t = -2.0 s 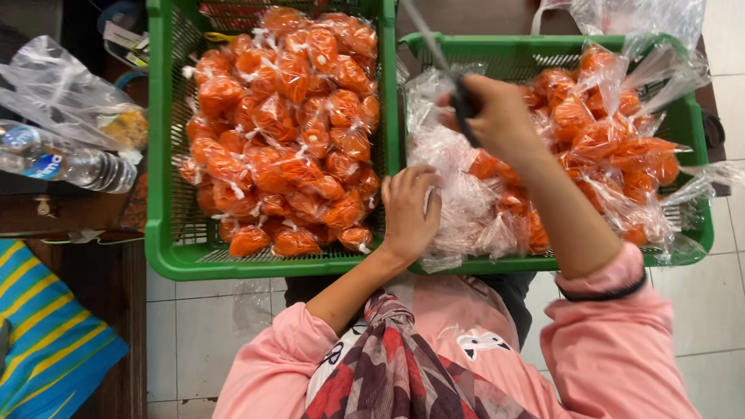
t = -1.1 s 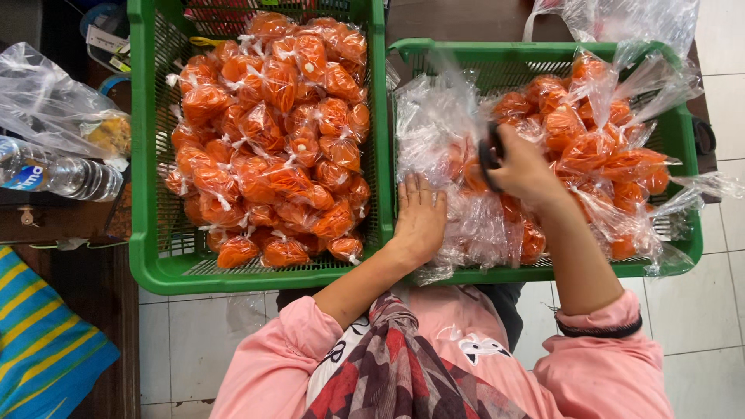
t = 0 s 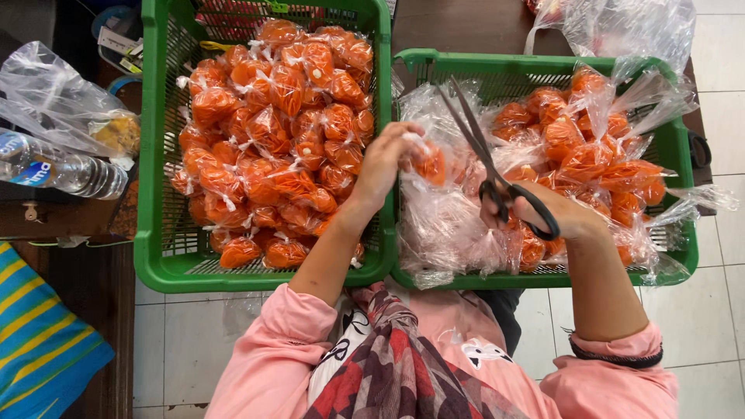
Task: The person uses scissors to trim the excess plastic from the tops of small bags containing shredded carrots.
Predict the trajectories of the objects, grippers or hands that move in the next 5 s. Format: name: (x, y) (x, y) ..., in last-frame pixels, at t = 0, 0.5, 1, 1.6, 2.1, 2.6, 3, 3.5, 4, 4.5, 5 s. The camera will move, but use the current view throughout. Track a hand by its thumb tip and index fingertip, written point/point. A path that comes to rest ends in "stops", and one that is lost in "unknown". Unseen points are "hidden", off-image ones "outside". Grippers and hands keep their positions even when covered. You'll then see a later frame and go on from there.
black-handled scissors: (489, 166) (467, 184) (453, 167) (451, 169) (518, 125) (507, 103) (494, 108) (358, 48) (379, 61) (490, 157) (439, 140)
small bag of carrots: (428, 162) (420, 119) (457, 141) (460, 141) (470, 156) (474, 153) (468, 150) (355, 91) (364, 105) stops
left hand: (410, 145)/(424, 157) (393, 126)/(404, 123) (425, 145)/(427, 146) (425, 157)/(424, 158) (431, 160)/(430, 165) (418, 154)/(414, 165) (409, 147)/(408, 157) (449, 191)/(457, 195) (442, 191)/(461, 167) (471, 211)/(474, 196) (438, 198)/(439, 182)
right hand: (510, 199)/(486, 219) (500, 204)/(473, 236) (499, 177)/(449, 224) (498, 180)/(447, 223) (473, 191)/(507, 154) (474, 157)/(500, 138) (454, 167)/(483, 142) (369, 96)/(378, 70) (376, 106)/(384, 84) (487, 199)/(493, 181) (450, 180)/(463, 153)

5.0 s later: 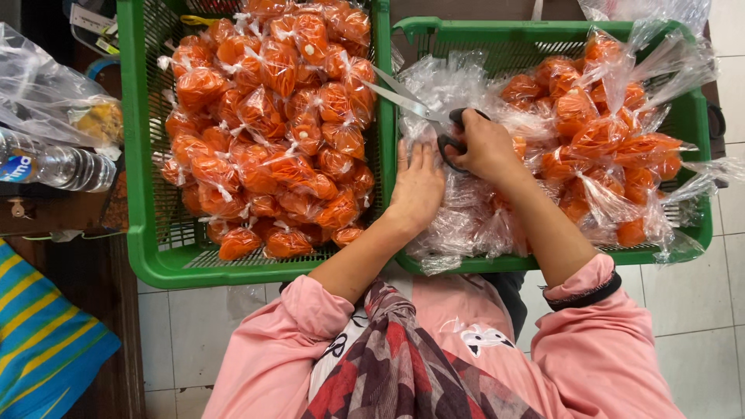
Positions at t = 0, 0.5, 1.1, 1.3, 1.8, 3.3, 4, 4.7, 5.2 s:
black-handled scissors: (438, 118) (542, 71) (505, 80) (508, 77) (486, 93) (459, 152) (451, 148) (500, 110) (500, 75)
small bag of carrots: (513, 145) (486, 128) (479, 160) (477, 161) (463, 141) (444, 109) (443, 115) (446, 124) (455, 117)
left hand: (438, 179)/(438, 162) (466, 190)/(456, 166) (459, 148)/(448, 109) (462, 162)/(431, 103) (464, 154)/(439, 98) (414, 116)/(418, 124) (434, 111)/(434, 125) (437, 120)/(447, 129) (445, 141)/(443, 153)
right hand: (450, 160)/(464, 130) (507, 131)/(515, 114) (465, 137)/(479, 110) (466, 119)/(488, 106) (455, 158)/(480, 131) (514, 165)/(455, 210) (511, 151)/(465, 204) (551, 139)/(477, 173) (460, 122)/(470, 121)

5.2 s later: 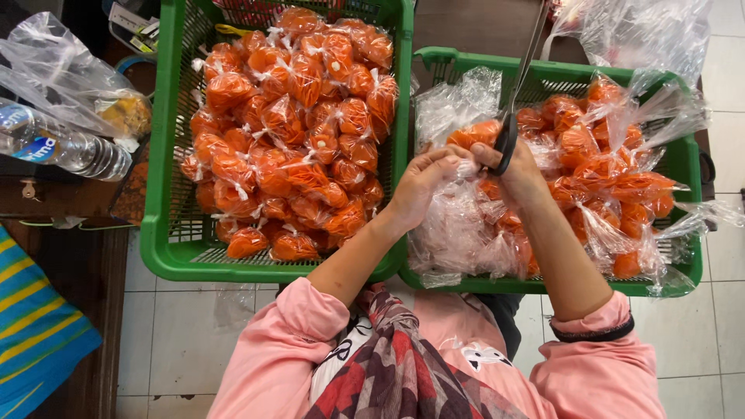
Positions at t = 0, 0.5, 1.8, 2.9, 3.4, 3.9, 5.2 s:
black-handled scissors: (512, 105) (384, 111) (507, 118) (488, 200) (460, 166) stops
small bag of carrots: (475, 135) (392, 150) (365, 168) stops
small bag of carrots: hidden hidden (490, 153) (440, 97) (458, 116) (457, 132) (451, 119)
left hand: (459, 159)/(456, 170) (474, 197)/(467, 193) (461, 167)/(461, 165) (404, 121)/(421, 107) (428, 136)/(430, 148) (431, 145)/(434, 151) (427, 142)/(428, 147)
right hand: (472, 144)/(481, 144) (397, 167)/(410, 140) (493, 158)/(516, 144) (529, 241)/(487, 242) (512, 193)/(451, 214) (529, 184)/(446, 219) (515, 178)/(450, 222)

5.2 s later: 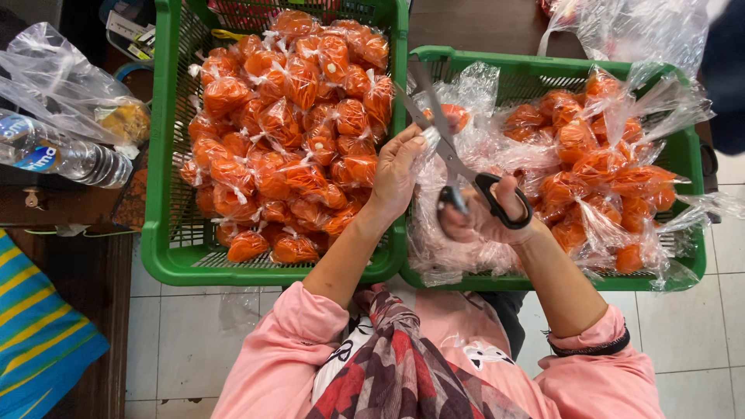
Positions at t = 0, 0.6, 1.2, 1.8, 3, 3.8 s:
black-handled scissors: (453, 162) (453, 154) (483, 60) (303, 65) (492, 122) (543, 85)
small bag of carrots: (447, 118) (458, 132) (441, 99) (333, 86) (348, 91) (348, 91)
small bag of carrots: hidden hidden hidden hidden (497, 160) (484, 147)
left hand: (424, 141)/(425, 146) (435, 154)/(434, 161) (412, 144)/(425, 142) (450, 183)/(451, 165) (456, 201)/(447, 188) (452, 143)/(458, 162)
right hand: (513, 175)/(449, 221) (510, 166)/(468, 212) (427, 114)/(440, 109) (336, 98)/(346, 75) (498, 168)/(512, 153) (509, 137)/(518, 125)

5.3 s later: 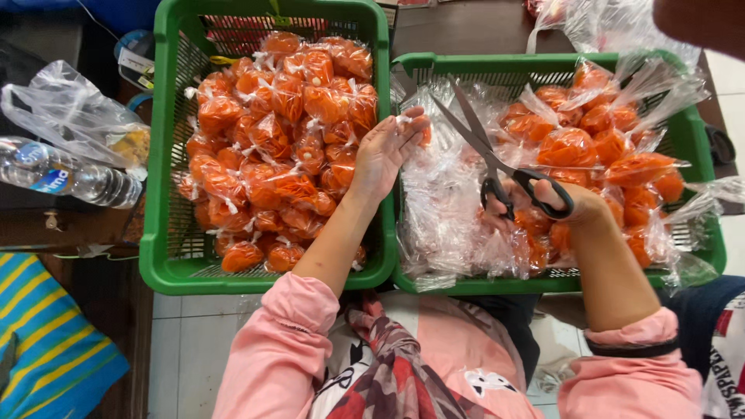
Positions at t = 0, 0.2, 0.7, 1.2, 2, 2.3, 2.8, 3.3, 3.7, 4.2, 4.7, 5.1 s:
black-handled scissors: (490, 157) (491, 172) (466, 156) (457, 136) (447, 132) (445, 132) (482, 69) (465, 70) (394, 93) (325, 130) (524, 108) (495, 120)
small bag of carrots: (419, 132) (425, 131) (433, 125) (441, 128) (436, 124) (436, 123) (431, 125) (437, 119) (377, 119) (355, 157) stops
left hand: (393, 116)/(408, 115) (397, 116)/(413, 120) (417, 121)/(423, 122) (421, 117)/(427, 116) (418, 115)/(416, 116) (415, 119)/(421, 116) (411, 119)/(416, 122) (403, 118)/(409, 128) (439, 148)/(444, 144) (457, 165)/(460, 158) (457, 172)/(458, 166) (452, 167)/(464, 127)
right hand: (545, 180)/(490, 211) (547, 193)/(513, 226) (524, 157)/(476, 215) (512, 123)/(479, 192) (491, 112)/(462, 189) (490, 117)/(461, 190) (459, 129)/(471, 123) (420, 155)/(437, 115) (369, 161)/(392, 120) (347, 171)/(365, 144) (525, 154)/(561, 132) (467, 175)/(490, 151)

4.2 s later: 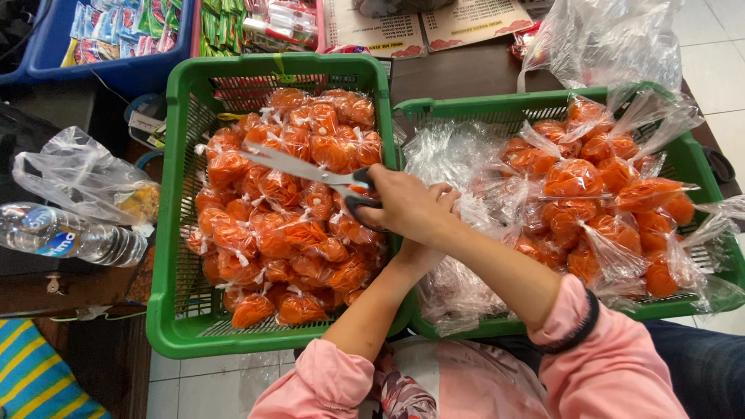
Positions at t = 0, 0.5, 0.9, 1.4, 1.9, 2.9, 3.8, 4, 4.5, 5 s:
black-handled scissors: (332, 179) (521, 146) (498, 161) (550, 166) (603, 166) (473, 220) (461, 198) (457, 188) (445, 179) (478, 120)
small bag of carrots: hidden hidden (503, 205) (461, 216) (459, 200) (436, 160) (428, 169) (417, 165) (416, 155) (439, 172)
left hand: (462, 204)/(465, 198) (463, 211)/(463, 205) (458, 207)/(468, 169) (461, 202)/(459, 209) (454, 199)/(458, 208) (421, 171)/(426, 183) (425, 181)/(431, 186) (419, 175)/(427, 182) (411, 167)/(417, 180) (405, 164)/(412, 174)
right hand: (355, 217)/(371, 190) (527, 189)/(560, 166) (476, 215)/(496, 190) (551, 207)/(560, 178) (587, 197)/(624, 181) (509, 235)/(477, 274) (516, 193)/(481, 255) (516, 175)/(495, 244) (494, 162)/(471, 235) (450, 204)/(459, 160)

